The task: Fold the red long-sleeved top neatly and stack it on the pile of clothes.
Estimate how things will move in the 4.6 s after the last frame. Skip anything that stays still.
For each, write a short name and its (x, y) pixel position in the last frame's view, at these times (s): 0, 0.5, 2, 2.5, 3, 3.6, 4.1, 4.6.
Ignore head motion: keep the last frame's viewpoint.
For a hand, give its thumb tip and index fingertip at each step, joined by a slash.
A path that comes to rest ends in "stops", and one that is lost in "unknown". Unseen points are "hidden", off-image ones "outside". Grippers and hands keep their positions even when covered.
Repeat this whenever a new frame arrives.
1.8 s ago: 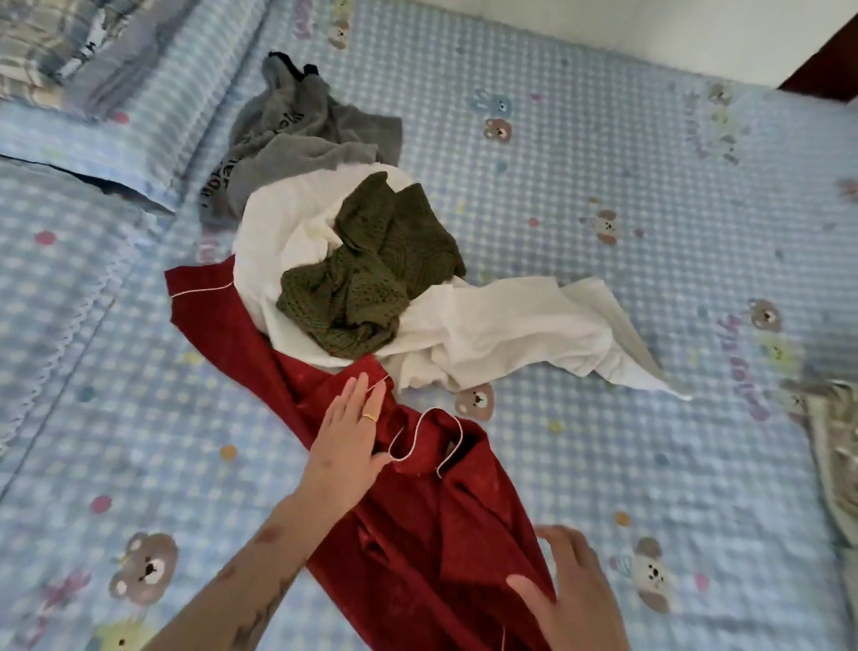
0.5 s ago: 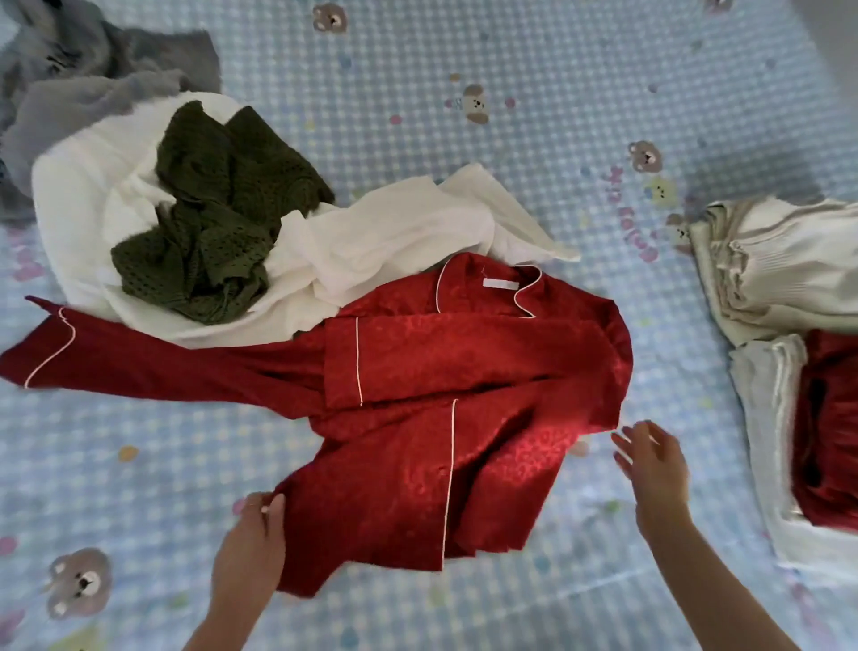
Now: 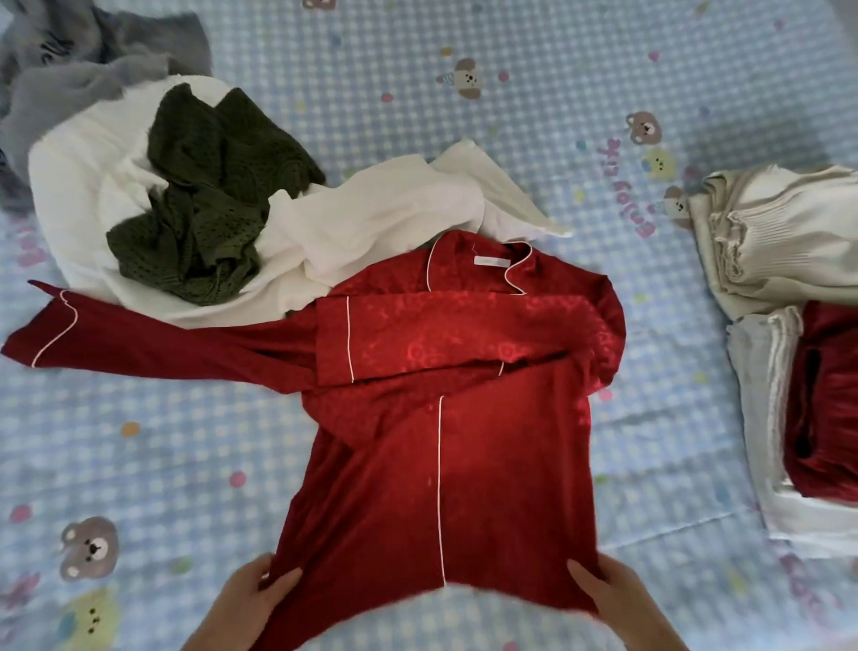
red satin long-sleeved top: (445, 423) (459, 460) (487, 398) (486, 385) (499, 378) (488, 404) (487, 438) (481, 459)
left hand: (300, 580)/(297, 578) (317, 635)/(299, 642) (559, 447)/(561, 439) (471, 270)/(437, 251) (441, 238)/(437, 236) (595, 482)/(573, 441) (624, 578)/(623, 568) (610, 623)/(618, 581)
right hand: (561, 568)/(561, 562) (633, 597)/(662, 587) (650, 369)/(645, 355) (521, 267)/(530, 266) (552, 260)/(540, 267) (678, 382)/(672, 355) (662, 410)/(638, 385) (660, 412)/(636, 390)

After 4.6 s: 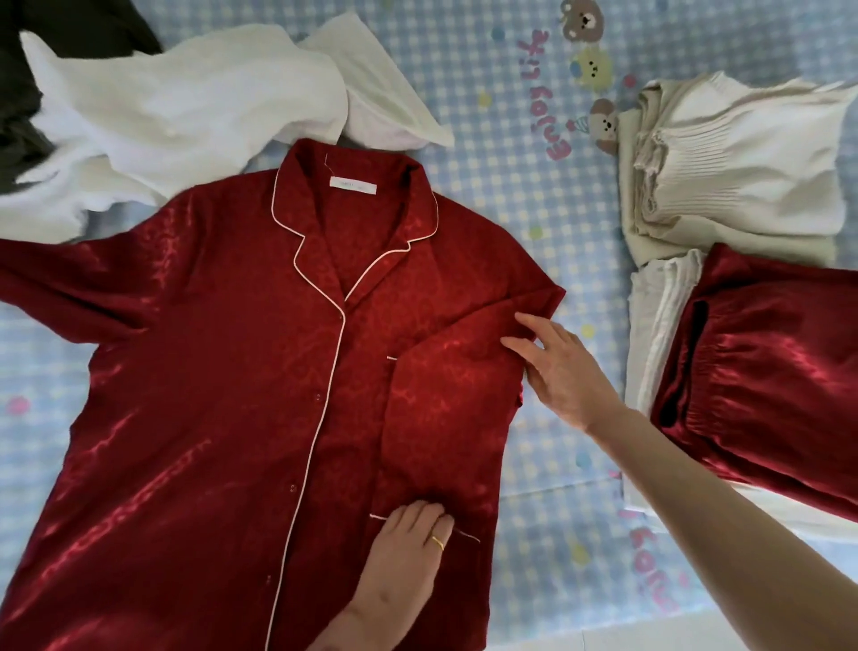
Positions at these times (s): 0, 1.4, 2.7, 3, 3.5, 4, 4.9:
red satin long-sleeved top: (315, 403) (236, 329) outside outside (307, 336) (333, 349) (319, 420)
left hand: (430, 583)/(449, 541) (27, 277)/outside outside outside (419, 367)/(431, 330) (237, 286)/(225, 246) (83, 560)/(66, 566)
right hand: (531, 365)/(509, 339) (212, 258)/(207, 243) outside outside (489, 276)/(464, 271) (486, 312)/(502, 301) (465, 594)/(470, 588)

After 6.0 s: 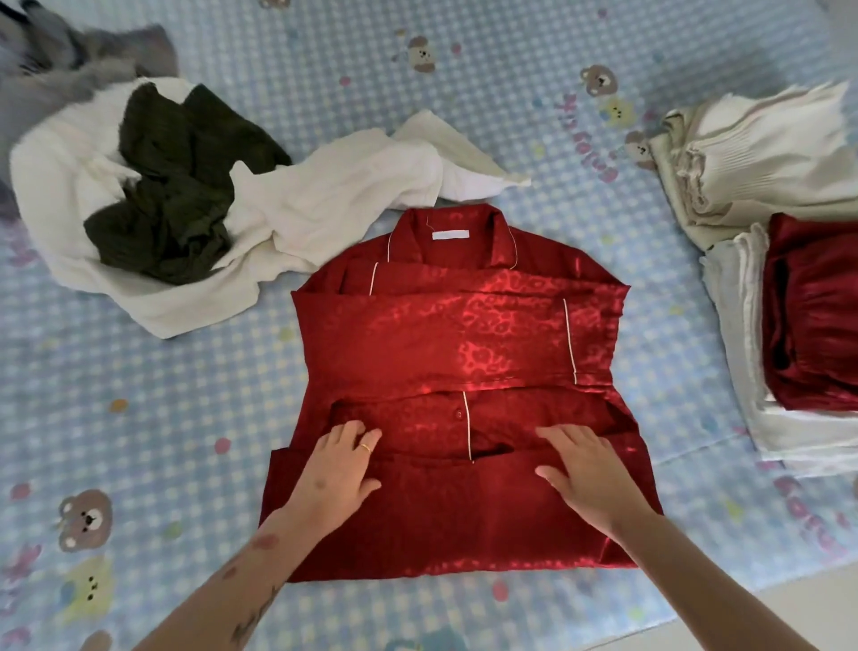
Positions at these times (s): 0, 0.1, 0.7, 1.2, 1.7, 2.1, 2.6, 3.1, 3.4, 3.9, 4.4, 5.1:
red satin long-sleeved top: (459, 403) (460, 404) (464, 359) (459, 327) (455, 334) (477, 386) (472, 385) (485, 385) (478, 383) (483, 384) (493, 368) (394, 389)
left hand: (382, 475)/(380, 422) (387, 478)/(387, 434) (383, 336)/(405, 326) (385, 227)/(384, 206) (330, 385)/(295, 382) (348, 456)/(328, 446) (311, 385)/(293, 375) (333, 291)/(333, 284) (437, 345)/(432, 335) (649, 493)/(654, 498) (640, 442)/(646, 452) (295, 449)/(291, 445)
right hand: (535, 466)/(533, 425) (513, 473)/(517, 438) (547, 352)/(557, 347) (524, 230)/(529, 224) (590, 360)/(622, 367) (627, 429)/(650, 429) (646, 330)/(639, 349) (653, 337)/(661, 329) (639, 409)/(658, 410) (624, 329)/(630, 325) (612, 282)/(605, 281) (318, 291)/(328, 286)

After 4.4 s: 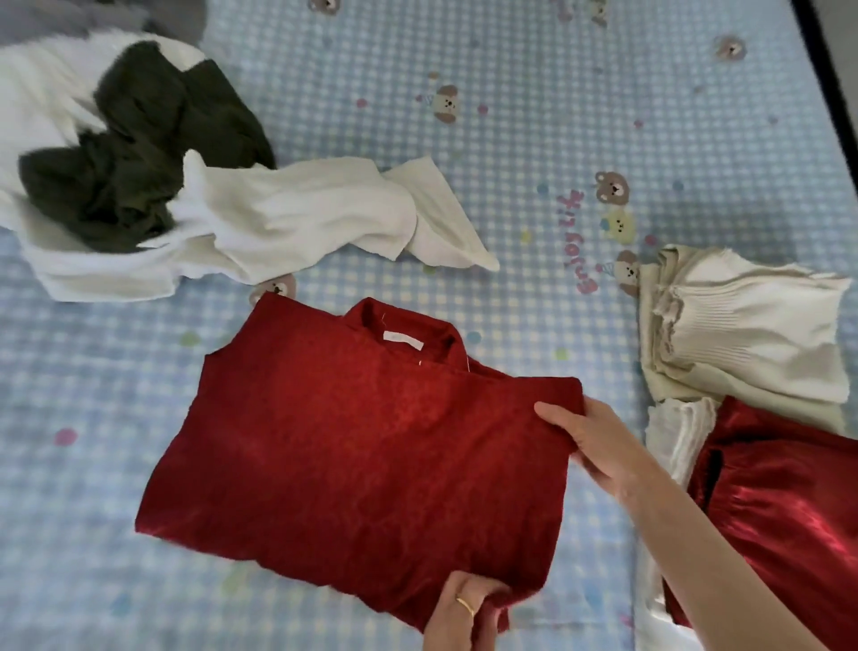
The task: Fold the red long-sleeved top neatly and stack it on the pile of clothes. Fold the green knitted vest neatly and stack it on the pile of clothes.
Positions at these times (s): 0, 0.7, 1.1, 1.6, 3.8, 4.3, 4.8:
red satin long-sleeved top: (375, 456) (239, 431) (260, 415) (337, 423) (632, 281) stops
green knitted vest: (141, 145) (141, 145) (141, 145) (141, 145) (141, 145) (143, 155) (124, 316)
left hand: (499, 598)/(498, 616) (134, 471)/(134, 464) (190, 453)/(179, 441) (282, 456)/(266, 455) (232, 442)/(232, 428) (30, 401)/(39, 389) (52, 317)/(46, 325)
right hand: (532, 407)/(530, 400) (230, 307)/(250, 304) (313, 340)/(351, 331) (435, 448)/(445, 452) (406, 298)/(407, 291) (143, 212)/(140, 191) (86, 406)/(128, 403)

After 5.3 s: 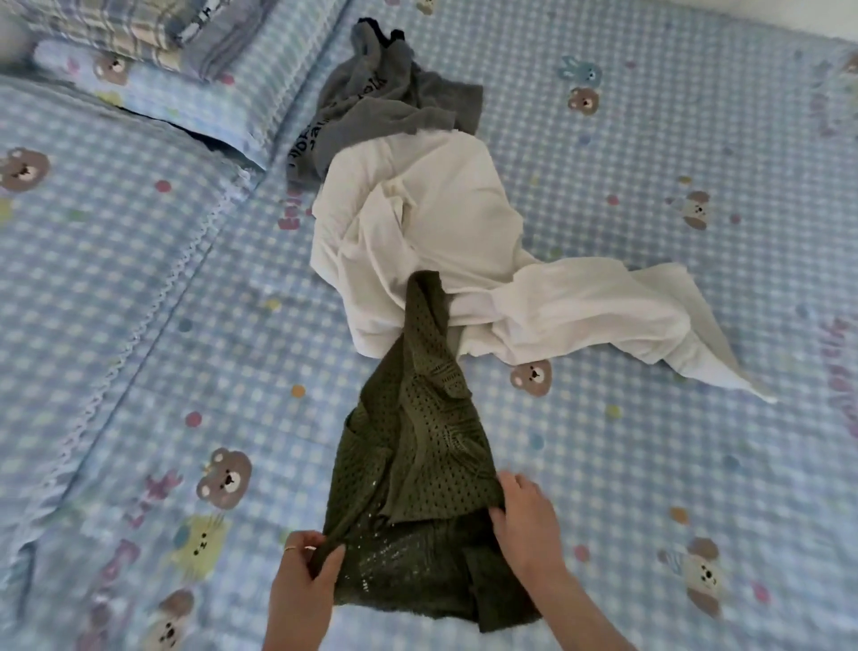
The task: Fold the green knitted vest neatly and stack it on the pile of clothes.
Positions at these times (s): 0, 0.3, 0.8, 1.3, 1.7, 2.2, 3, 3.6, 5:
green knitted vest: (418, 483) (460, 482) (474, 490) (480, 507) outside hidden (750, 613) (621, 549) (631, 548)
left hand: (342, 551)/(323, 550) (295, 570)/(297, 578) outside/(498, 571) (498, 648)/(507, 605) outside unknown
right hand: (488, 496)/(496, 470) (647, 581)/(655, 591) (559, 568)/(550, 555) (712, 582)/(697, 565) outside unknown

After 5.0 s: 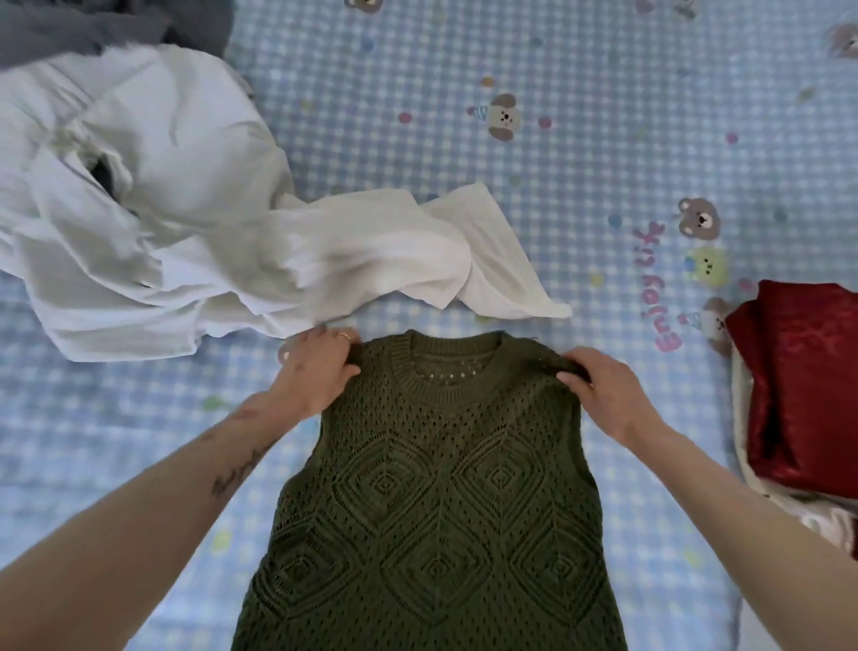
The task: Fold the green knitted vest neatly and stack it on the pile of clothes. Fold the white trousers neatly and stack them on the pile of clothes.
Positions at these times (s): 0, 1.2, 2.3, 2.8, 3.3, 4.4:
green knitted vest: (440, 517) outside outside (510, 621) (647, 608) outside
left hand: (359, 361)/(355, 342) outside outside outside (564, 592)/(551, 569) unknown
right hand: (558, 371)/(559, 366) (340, 597)/(340, 555) (612, 582)/(585, 579) (598, 574)/(617, 591) (794, 587)/(765, 571) unknown

